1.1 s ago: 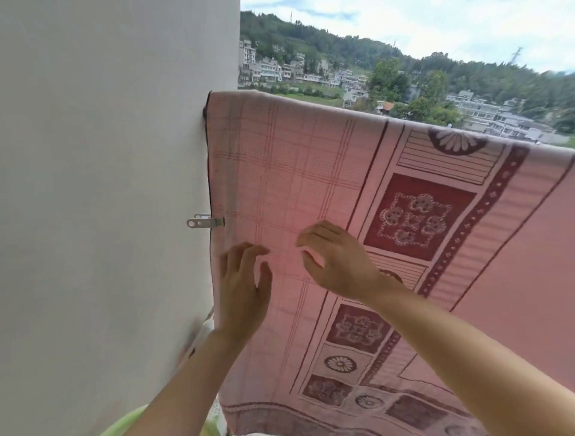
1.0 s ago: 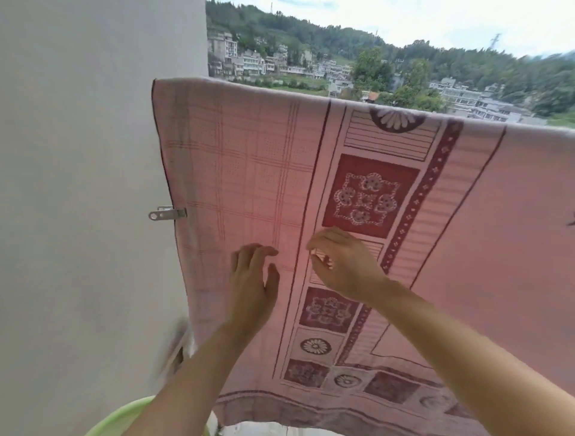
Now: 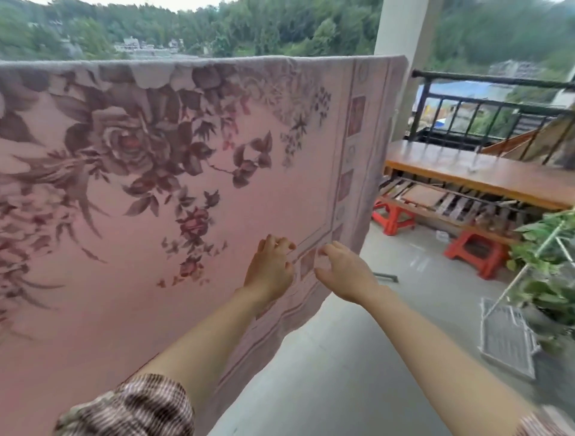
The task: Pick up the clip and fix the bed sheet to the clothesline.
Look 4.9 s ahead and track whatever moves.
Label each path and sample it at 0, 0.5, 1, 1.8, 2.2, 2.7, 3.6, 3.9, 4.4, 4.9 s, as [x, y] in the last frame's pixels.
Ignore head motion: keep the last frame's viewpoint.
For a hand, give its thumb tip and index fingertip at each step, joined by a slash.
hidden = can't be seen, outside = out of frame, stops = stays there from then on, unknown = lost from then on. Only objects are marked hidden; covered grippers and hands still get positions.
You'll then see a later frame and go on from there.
silver metal clip: [473, 168] [473, 168] [473, 168] [473, 168] [473, 168] [472, 168] [438, 162] [418, 163] [382, 176] [317, 213]
left hand: [288, 260]/[292, 244] [380, 199]/[383, 191] [453, 167]/[450, 160] [471, 144]/[469, 141] [462, 159]/[458, 158] [459, 166]/[451, 166] [428, 165]/[420, 166] [405, 172]/[399, 176] [384, 190]/[381, 197] [326, 234]/[323, 245]
right hand: [317, 264]/[319, 250] [415, 207]/[420, 200] [480, 171]/[487, 168] [484, 145]/[490, 138] [480, 160]/[483, 158] [471, 166]/[474, 168] [438, 163]/[444, 161] [421, 165]/[425, 162] [388, 178]/[387, 175] [329, 216]/[322, 212]

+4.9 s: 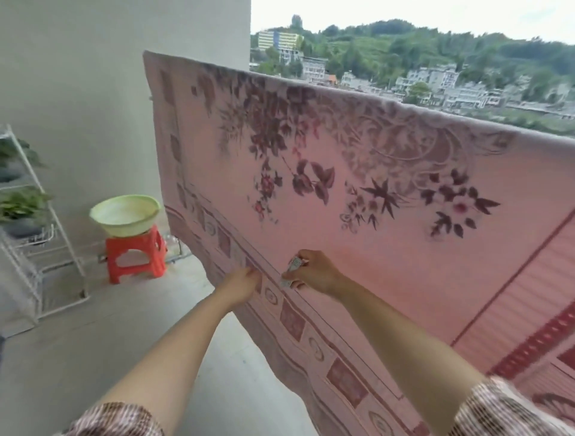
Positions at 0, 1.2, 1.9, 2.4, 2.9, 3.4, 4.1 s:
silver metal clip: [293, 269] [125, 136] [131, 127] [154, 141] [164, 149] stops
pink patterned bed sheet: [368, 225] [368, 225] [368, 225] [182, 105] [183, 110] [180, 112] [173, 110]
left hand: [257, 271]/[259, 283] [122, 133]/[120, 142] [131, 125]/[131, 132] [151, 141]/[155, 144] [161, 148]/[164, 152] stops
right hand: [284, 278]/[292, 272] [126, 136]/[122, 130] [145, 128]/[144, 128] [155, 127]/[155, 130] [161, 132]/[164, 135] [163, 132]/[164, 134] [161, 131]/[156, 127]

